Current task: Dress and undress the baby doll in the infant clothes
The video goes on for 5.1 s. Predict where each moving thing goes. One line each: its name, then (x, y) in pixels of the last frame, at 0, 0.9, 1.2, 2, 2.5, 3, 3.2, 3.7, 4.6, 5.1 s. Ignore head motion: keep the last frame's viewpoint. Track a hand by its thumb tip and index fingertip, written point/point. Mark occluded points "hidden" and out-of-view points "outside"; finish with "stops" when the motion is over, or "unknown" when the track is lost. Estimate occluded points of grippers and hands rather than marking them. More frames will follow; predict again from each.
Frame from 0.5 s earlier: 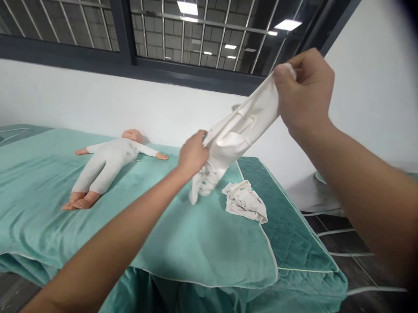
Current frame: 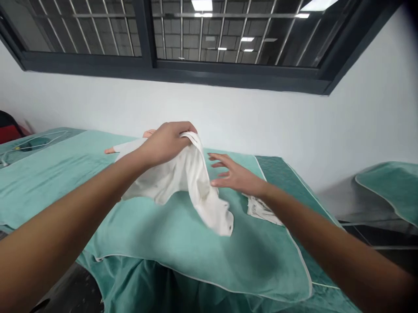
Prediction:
baby doll with white cloth body: (131, 145) (131, 145) (131, 145) (131, 145) (131, 145) (140, 148) (142, 143) (192, 171) (197, 184) (204, 191)
white printed baby shirt: (183, 174) (185, 192) (188, 194) (189, 184) (191, 184) (157, 167) (157, 167) (157, 167) (175, 190) (175, 188)
white printed baby pants: (263, 210) (263, 210) (263, 210) (268, 209) (285, 208) stops
left hand: (186, 139)/(195, 139) (159, 159)/(153, 164) (173, 161)/(168, 161) (228, 201)/(223, 184) (170, 161)/(170, 153) (130, 145)/(137, 154) (131, 140)/(139, 148) (186, 174)/(191, 173) (172, 174)/(174, 170) (169, 157)/(170, 161)
right hand: (213, 177)/(208, 157) (239, 167)/(239, 171) (222, 166)/(224, 170) (265, 196)/(274, 206) (214, 161)/(216, 159) (147, 134)/(153, 134) (149, 126)/(161, 129) (202, 148)/(212, 146) (172, 165)/(173, 162) (175, 167)/(182, 167)

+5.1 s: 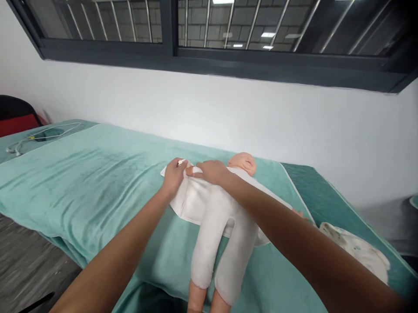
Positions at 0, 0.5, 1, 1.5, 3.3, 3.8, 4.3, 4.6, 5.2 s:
baby doll with white cloth body: (229, 207) (229, 204) (232, 192) (228, 187) (211, 177) (212, 179) (211, 178) (217, 190) (217, 190)
white printed baby shirt: (191, 198) (199, 191) (200, 183) (197, 181) (229, 205) (244, 207) (256, 206) (240, 193) (212, 188)
left hand: (186, 161)/(187, 165) (212, 162)/(212, 169) (204, 158)/(203, 165) (203, 157)/(201, 163) (241, 174)/(247, 172) (243, 180)/(250, 181) (248, 181)/(248, 176) (234, 166)/(237, 167) (188, 210)/(193, 188)
right hand: (192, 173)/(199, 172) (208, 168)/(208, 165) (248, 190)/(252, 179) (243, 188)/(241, 189) (253, 188)/(253, 189) (262, 188)/(252, 189) (278, 175)/(262, 174) (238, 199)/(232, 178) (232, 219)/(233, 206)

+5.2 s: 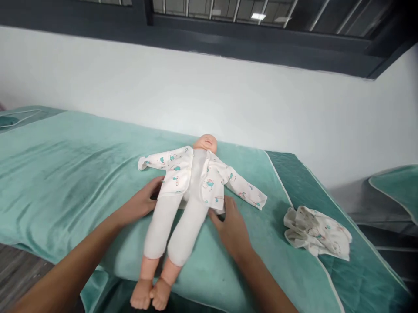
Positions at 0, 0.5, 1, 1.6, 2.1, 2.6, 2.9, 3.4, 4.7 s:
baby doll with white cloth body: (195, 176) (195, 176) (195, 176) (195, 176) (205, 170) stops
white printed baby shirt: (195, 179) (197, 186) (198, 179) (197, 187) (202, 173) (199, 173) (202, 164) stops
white printed baby pants: (317, 232) (317, 232) (317, 232) (317, 232) (317, 232) (302, 235) (316, 244) hidden outside
left hand: (169, 204)/(175, 181) (162, 216)/(164, 216) (182, 208)/(193, 195) (171, 174)/(171, 176) (184, 155)/(184, 160) (156, 160)/(147, 156) (218, 205)/(220, 192) unknown
right hand: (215, 210)/(217, 196) (224, 232)/(222, 232) (220, 210)/(209, 197) (239, 193)/(244, 175) (240, 172)/(233, 159) (304, 237)/(300, 224) (327, 249)/(334, 253) unknown

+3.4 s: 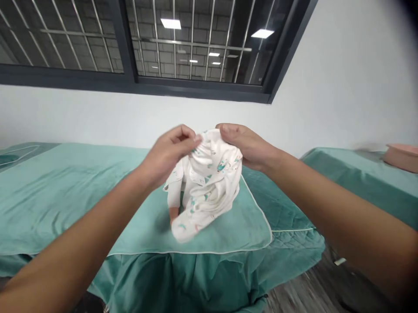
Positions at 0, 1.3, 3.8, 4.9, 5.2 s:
white printed baby pants: (208, 183) (174, 212) (185, 208) (180, 195) (178, 196)
left hand: (204, 140)/(195, 143) (182, 164)/(179, 170) (195, 185)/(193, 185) (182, 174)/(183, 172) (181, 176)/(183, 179)
right hand: (222, 126)/(222, 145) (193, 170)/(188, 173) (200, 188)/(199, 186) (181, 175)/(180, 176) (179, 175)/(176, 177)

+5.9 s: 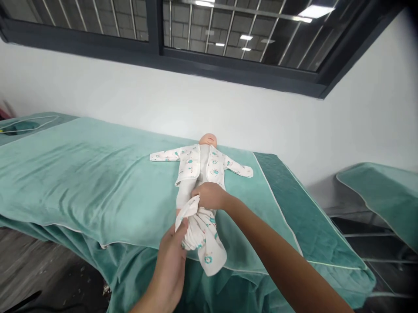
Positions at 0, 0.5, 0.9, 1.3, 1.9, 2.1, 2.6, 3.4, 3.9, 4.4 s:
white printed baby shirt: (201, 165) (201, 165) (201, 165) (201, 165) (201, 165) (201, 165) (201, 165) (202, 160) (203, 161) (203, 153)
white printed baby pants: (201, 233) (192, 227) (190, 214) (183, 214) (191, 217) (187, 207) (188, 204) (193, 200) stops
left hand: (190, 216)/(193, 211) (174, 216)/(174, 223) (177, 192)/(177, 194) (179, 184)/(174, 193) (176, 202)/(175, 198) (175, 184)/(175, 180) (178, 181)/(174, 185) (186, 161)/(184, 164) (172, 155)/(171, 157) (167, 167)/(166, 163)
right hand: (195, 202)/(196, 204) (193, 203)/(192, 204) (199, 189)/(196, 193) (189, 203)/(192, 199) (193, 193)/(199, 197) (198, 190)/(200, 192) (192, 192)/(192, 191) (203, 184)/(203, 186) (237, 164)/(236, 172) (234, 183)/(237, 189)

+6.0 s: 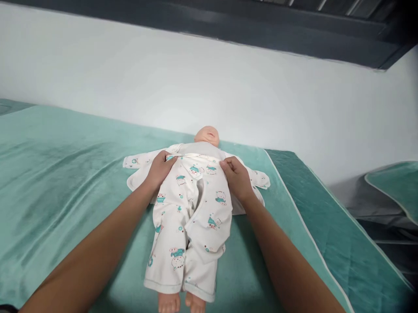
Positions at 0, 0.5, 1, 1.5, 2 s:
white printed baby pants: (191, 217) (190, 220) (189, 222) (190, 224) (192, 226)
left hand: (178, 155)/(173, 159) (187, 168)/(187, 170) (183, 163)/(181, 160) (187, 157)/(186, 157) (184, 167)/(181, 168)
right hand: (221, 161)/(223, 167) (225, 184)/(228, 181) (224, 181)/(225, 177) (205, 167)/(209, 162) (225, 167)/(236, 175)

